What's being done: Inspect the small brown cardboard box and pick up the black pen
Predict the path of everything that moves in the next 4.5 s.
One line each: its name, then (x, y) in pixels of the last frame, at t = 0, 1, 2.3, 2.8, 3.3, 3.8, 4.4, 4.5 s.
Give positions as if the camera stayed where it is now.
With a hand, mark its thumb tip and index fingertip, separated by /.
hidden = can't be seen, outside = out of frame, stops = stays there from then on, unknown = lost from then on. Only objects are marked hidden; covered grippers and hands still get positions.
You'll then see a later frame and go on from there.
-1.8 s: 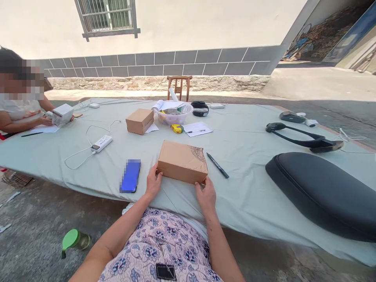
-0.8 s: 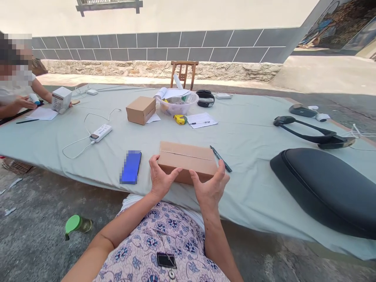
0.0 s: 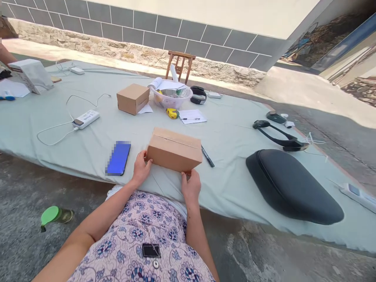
left hand: (150, 160)/(149, 152) (166, 164)/(149, 145) (169, 168)/(148, 145) (157, 161)/(149, 151) (161, 162)/(151, 150) (157, 162)/(147, 149) (158, 159)/(147, 144) (158, 155)/(147, 145)
right hand: (184, 172)/(185, 171) (177, 165)/(199, 160) (173, 169)/(200, 162) (190, 169)/(196, 169) (193, 168)/(203, 166) (190, 170)/(195, 169) (186, 166)/(203, 158) (182, 163)/(198, 155)

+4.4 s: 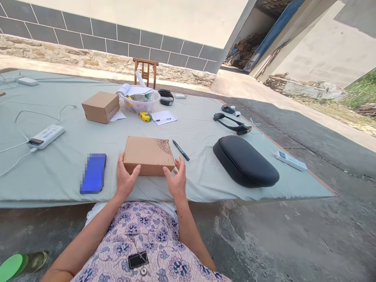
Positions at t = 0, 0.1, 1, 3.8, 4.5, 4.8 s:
small brown cardboard box with printed corner: (149, 155) (148, 155) (144, 158) (146, 154) (141, 151) (143, 149)
left hand: (137, 165)/(124, 153) (137, 162)/(124, 154) (143, 168)/(119, 153) (132, 168)/(135, 158) (123, 165)/(125, 156) (131, 166)/(128, 155)
right hand: (164, 167)/(179, 156) (160, 165)/(174, 154) (155, 170)/(166, 160) (203, 214)/(189, 196) (160, 166)/(158, 157) (164, 166)/(162, 157)

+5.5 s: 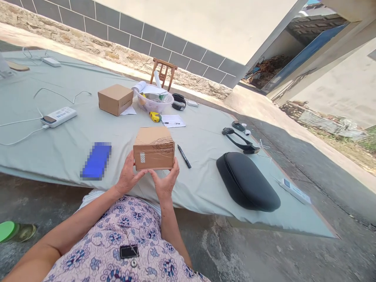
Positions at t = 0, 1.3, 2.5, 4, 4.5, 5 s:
small brown cardboard box with printed corner: (154, 148) (159, 155) (146, 143) (144, 139) stops
black pen: (184, 156) (184, 156) (184, 156) (153, 173) (166, 166) (157, 177)
left hand: (146, 170)/(135, 148) (144, 173)/(137, 151) (137, 163)/(132, 146) (126, 156)/(125, 147) stops
right hand: (151, 168)/(175, 157) (169, 161)/(184, 149) (170, 152)/(171, 144) (151, 174)/(151, 171) (163, 169)/(163, 166) (155, 177)/(154, 174)

